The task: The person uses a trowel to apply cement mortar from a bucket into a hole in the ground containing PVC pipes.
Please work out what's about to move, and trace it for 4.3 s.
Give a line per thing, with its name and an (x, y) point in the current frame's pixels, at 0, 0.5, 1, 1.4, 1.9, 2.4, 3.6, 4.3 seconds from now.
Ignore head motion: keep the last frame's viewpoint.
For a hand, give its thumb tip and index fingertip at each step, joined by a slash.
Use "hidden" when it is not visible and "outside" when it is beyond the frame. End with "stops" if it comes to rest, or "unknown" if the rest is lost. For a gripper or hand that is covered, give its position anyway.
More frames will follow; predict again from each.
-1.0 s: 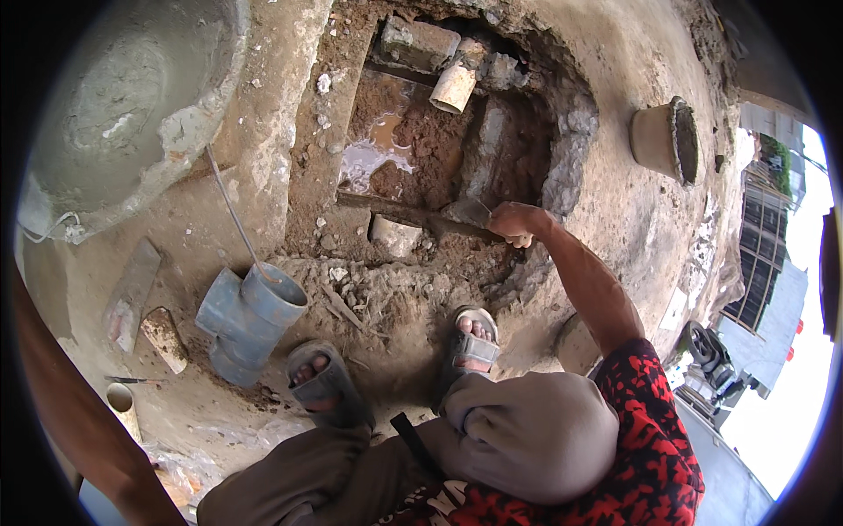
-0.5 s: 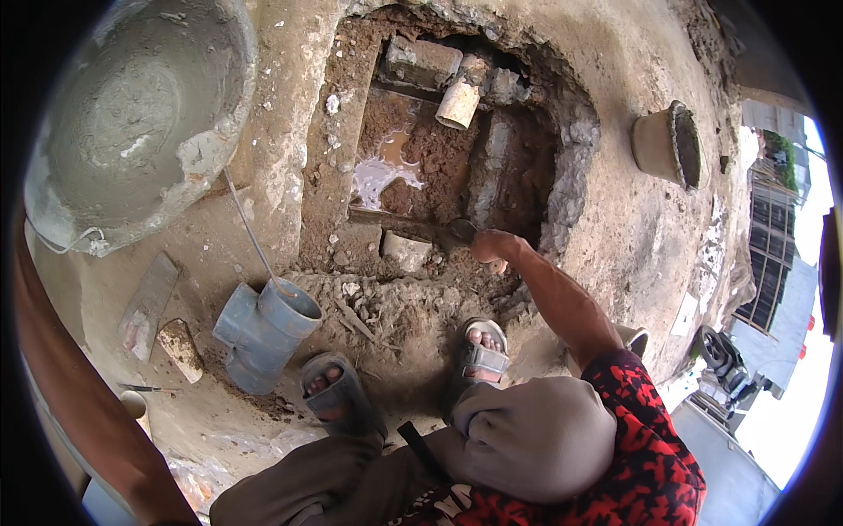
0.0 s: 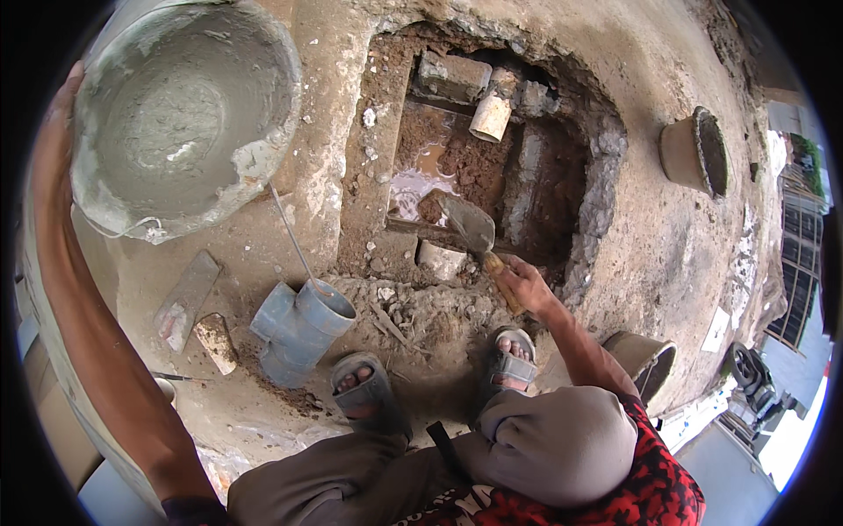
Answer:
wooden-handled trowel: (479, 245) (381, 97) (445, 172) (378, 150) (366, 99) (247, 118) (266, 111) (272, 65)
white mortar bucket: (186, 121) (214, 105) (230, 97) (244, 93) (264, 93) (250, 100) (264, 96) (274, 95)
right hand: (498, 268)/(492, 260) (425, 187)/(428, 136) (486, 220)/(479, 186) (441, 212)/(437, 186) (438, 185)/(409, 127) (257, 161)/(270, 137) (335, 132)/(322, 98) (337, 134)/(340, 95)

